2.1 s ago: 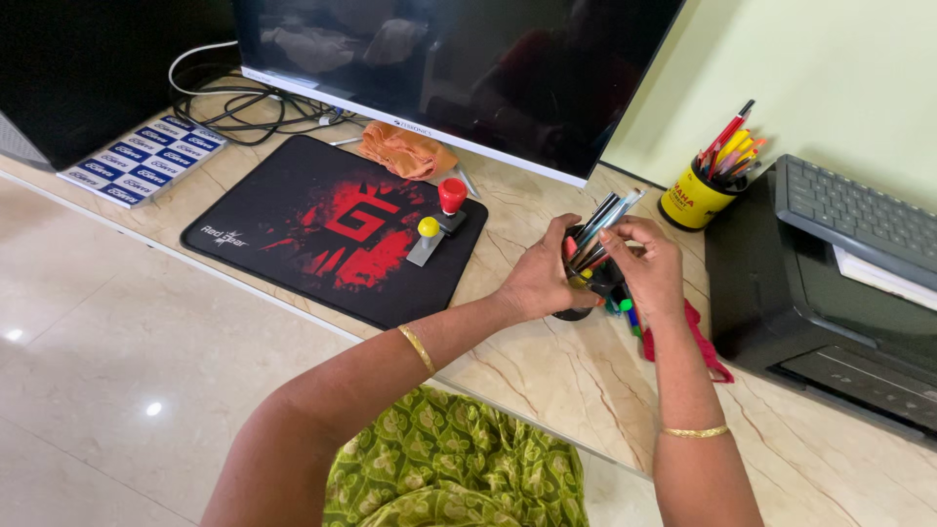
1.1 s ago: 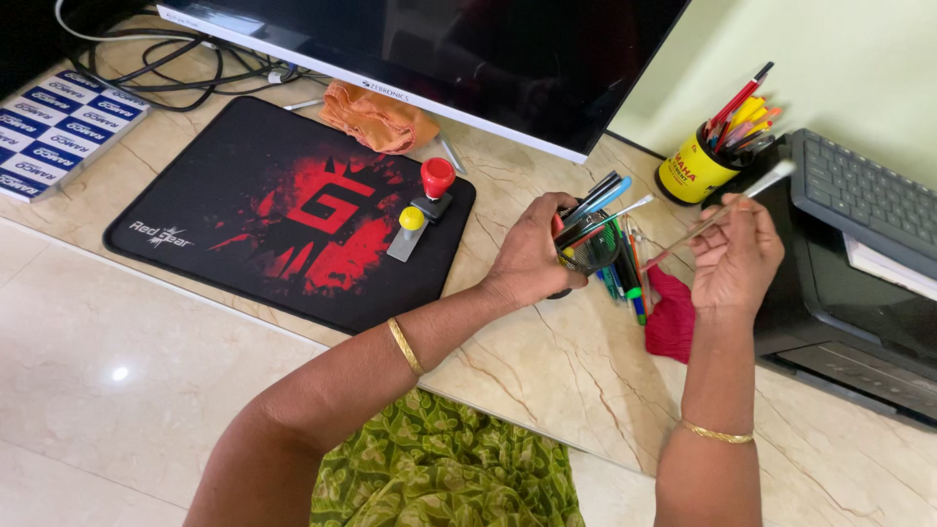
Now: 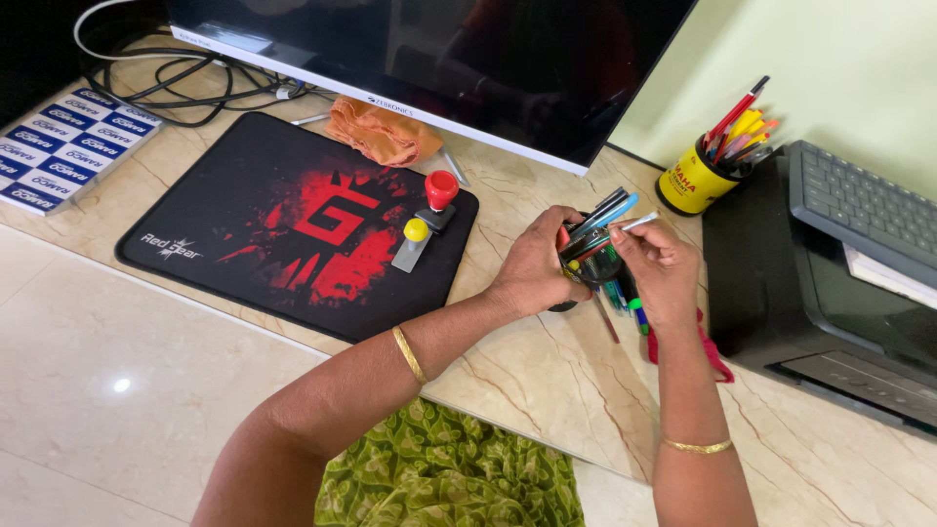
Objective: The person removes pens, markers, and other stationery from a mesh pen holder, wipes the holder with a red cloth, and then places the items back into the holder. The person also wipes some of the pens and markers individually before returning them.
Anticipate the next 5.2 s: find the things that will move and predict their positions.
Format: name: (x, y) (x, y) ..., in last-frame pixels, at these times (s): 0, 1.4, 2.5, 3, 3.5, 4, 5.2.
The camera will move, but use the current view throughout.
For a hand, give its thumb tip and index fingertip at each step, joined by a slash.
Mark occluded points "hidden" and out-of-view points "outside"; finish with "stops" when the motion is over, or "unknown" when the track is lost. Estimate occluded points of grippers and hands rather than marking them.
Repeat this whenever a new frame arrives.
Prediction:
black mesh pen holder: (584, 263) (584, 262) (574, 242) stops
green paintbrush: (613, 234) (668, 216) (618, 246) (620, 267) (630, 267) stops
left hand: (588, 299)/(578, 223) (586, 297)/(576, 224) (600, 283)/(599, 285) (605, 295)/(605, 292) (607, 301)/(601, 298) (609, 303)/(609, 295) (604, 298)/(600, 292)
right hand: (613, 235)/(615, 229) (701, 208)/(696, 209) (666, 247)/(650, 240) (657, 244)/(644, 242) (691, 234)/(673, 233) (683, 237)/(667, 233) (658, 241)/(645, 239)

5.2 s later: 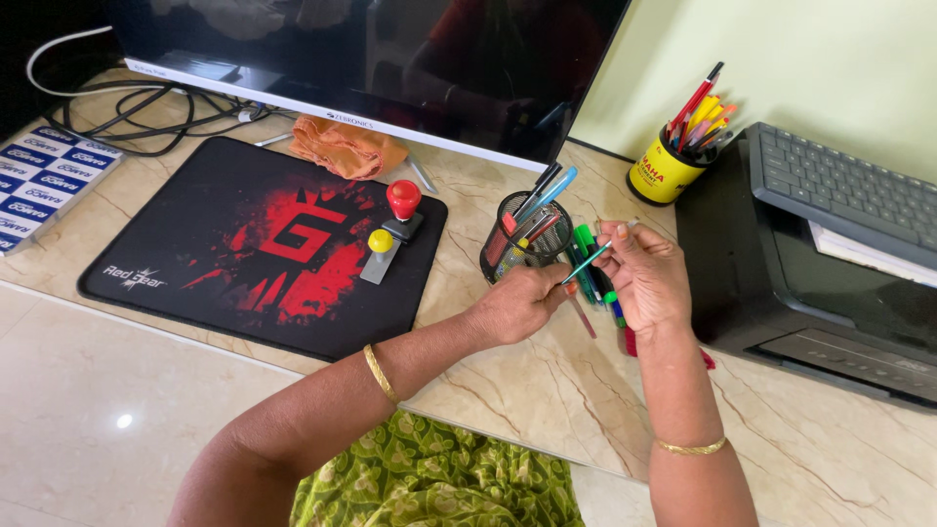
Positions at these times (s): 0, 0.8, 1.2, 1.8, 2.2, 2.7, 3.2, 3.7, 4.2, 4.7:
black mesh pen holder: (524, 239) (524, 239) (524, 239) (548, 256) (556, 265) (555, 264) (541, 260) (547, 254) stops
green paintbrush: (594, 256) (613, 246) (600, 284) (592, 315) stops
light blue pen: (549, 196) (549, 196) (549, 196) (566, 215) (577, 221) (691, 209) (580, 269) (580, 289) stops
left hand: (573, 291)/(570, 285) (582, 294)/(563, 286) (554, 246)/(545, 237) (558, 290)/(534, 203) (561, 297)/(551, 224) (560, 299)/(546, 229) (544, 292)/(535, 216) (548, 285)/(543, 214) (669, 492)/(723, 426) (615, 525)/(623, 473)
right hand: (621, 230)/(610, 229) (641, 218)/(629, 220) (593, 233)/(588, 234) (585, 224)/(577, 216) (595, 220)/(593, 214) (740, 203)/(732, 198) (579, 246)/(582, 221) (567, 237)/(570, 220) (621, 205)/(621, 196) (642, 207)/(643, 197)

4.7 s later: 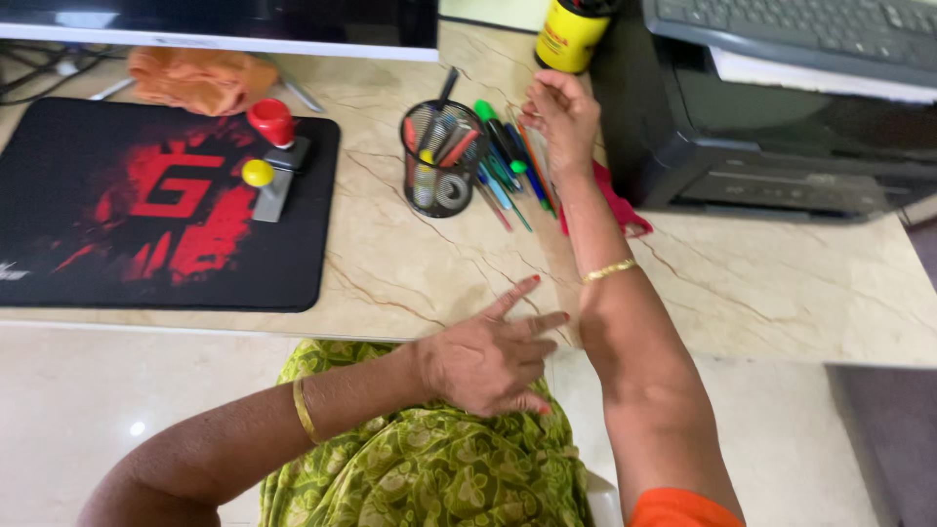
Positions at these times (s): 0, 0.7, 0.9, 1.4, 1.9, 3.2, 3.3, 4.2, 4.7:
black mesh pen holder: (441, 158) (450, 159) (450, 160) (454, 163) (432, 148) (441, 157) (440, 157) (405, 142) (400, 142)
black and grey marker pen: (439, 107) (423, 106) (401, 121) (383, 127) (497, 114) (284, 227) stops
small yellow glue bottle: (425, 174) (425, 174) (425, 174) (425, 174) (425, 174) (421, 173) (421, 164) (440, 162) (433, 137)
left hand: (545, 405)/(545, 356) (450, 213)/(402, 129) (448, 215)/(404, 132) (450, 221)/(403, 128) (434, 201)/(389, 120) (436, 221)/(397, 120) (436, 219)/(392, 119) (419, 188)/(361, 119) (399, 178)/(363, 120)
right hand: (537, 86)/(537, 76) (431, 116)/(428, 95) (431, 97)/(428, 89) (410, 130)/(407, 114) (559, 46)/(552, 49) (417, 183)/(408, 162) (417, 169)/(409, 146) (449, 142)/(448, 126) (429, 151)/(428, 116)

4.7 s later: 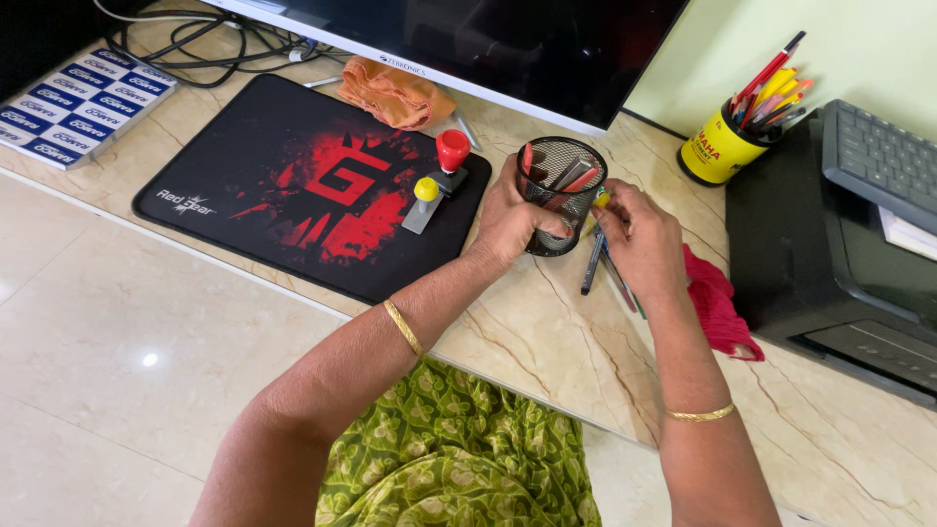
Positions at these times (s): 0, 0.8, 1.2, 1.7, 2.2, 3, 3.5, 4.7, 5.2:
black mesh pen holder: (558, 193) (584, 227) (582, 215) (569, 199) (559, 190) (596, 241) (587, 256) (588, 237) (583, 252)
small yellow glue bottle: (600, 201) hidden hidden hidden (586, 221) hidden hidden hidden hidden
pink-red stapler: (577, 179) (601, 219) (616, 213) (659, 186) (631, 198) (615, 188) stops
left hand: (564, 229)/(545, 168) (568, 271)/(592, 180) (562, 264)/(574, 174) (560, 247)/(550, 155) (557, 237)/(544, 149) (567, 280)/(602, 189) (563, 284)/(613, 211) (572, 283)/(598, 185) (565, 278)/(607, 204)
right hand: (597, 213)/(608, 182) (598, 244)/(601, 214) (629, 228)/(631, 197) (668, 209)/(681, 189) (637, 219)/(650, 195) (636, 246)/(636, 230) (579, 259)/(573, 254) (650, 240)/(652, 227) (597, 253)/(593, 246)

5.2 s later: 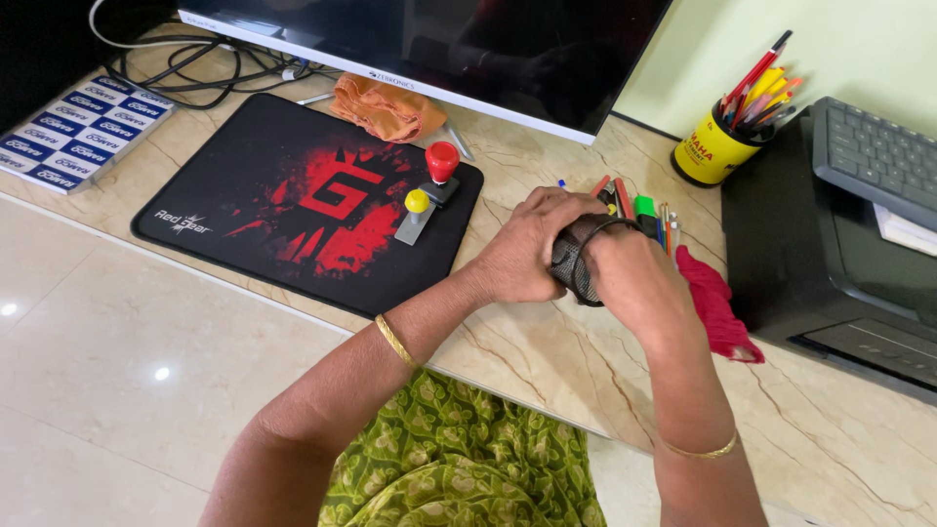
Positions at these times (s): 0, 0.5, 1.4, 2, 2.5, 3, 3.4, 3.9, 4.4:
black mesh pen holder: (581, 256) (581, 252) (570, 202) (588, 238) (582, 254) (580, 249) (582, 248) (580, 231) (580, 224)
left hand: (565, 282)/(603, 208) (567, 281)/(605, 209) (558, 260)/(551, 163) (581, 280)/(594, 184) (550, 279)/(603, 211) (550, 281)/(601, 212) (546, 278)/(603, 214) (546, 272)/(610, 226) (570, 246)/(616, 229)
right hand: (597, 257)/(592, 250) (592, 263)/(587, 254) (636, 239)/(628, 224) (627, 262)/(623, 246) (566, 256)/(560, 239) (548, 239)/(537, 202) (554, 240)/(548, 204) (553, 241)/(553, 198) (558, 236)/(557, 197)

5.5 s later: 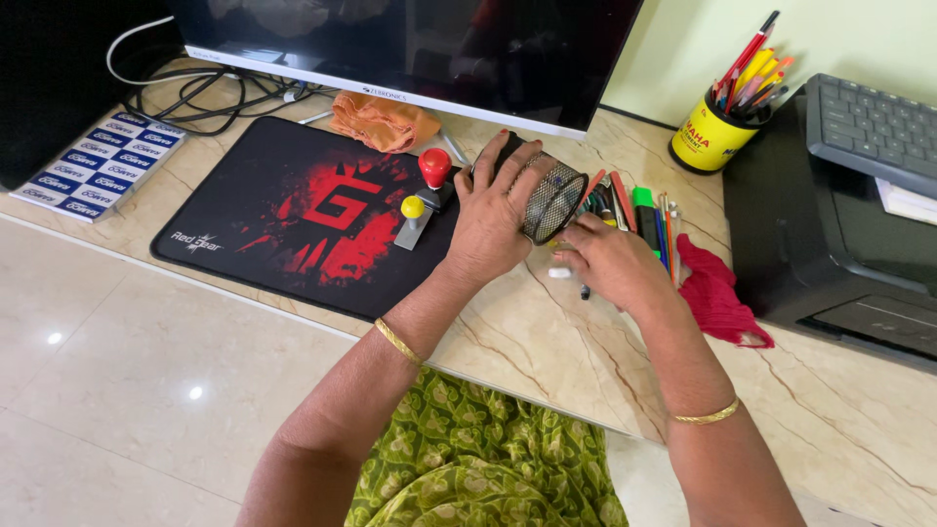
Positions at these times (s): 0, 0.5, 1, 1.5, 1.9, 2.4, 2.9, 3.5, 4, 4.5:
black mesh pen holder: (539, 192) (557, 199) (568, 248) (569, 241) (547, 205) (536, 175) (515, 247) (545, 232) (540, 187) (573, 187)
small white eraser: (559, 272) (560, 292) stops
red cloth: (716, 296) (716, 296) (716, 296) (716, 296) (716, 296) (716, 296) (701, 296) (703, 268) (576, 184) (609, 191)
left hand: (533, 229)/(552, 162) (555, 225)/(552, 155) (544, 279)/(596, 214) (536, 274)/(591, 213) (524, 237)/(556, 163) (542, 232)/(512, 141) (530, 275)/(501, 211) (554, 261)/(532, 189) (541, 181)/(541, 147) (580, 190)/(565, 149)
right hand: (560, 257)/(560, 237) (585, 244)/(595, 243) (555, 255)/(540, 229) (549, 252)/(544, 223) (583, 229)/(576, 216) (644, 224)/(650, 206) (711, 274)/(723, 252) (726, 267)/(725, 253) (585, 208)/(594, 167) (618, 206)/(629, 158)

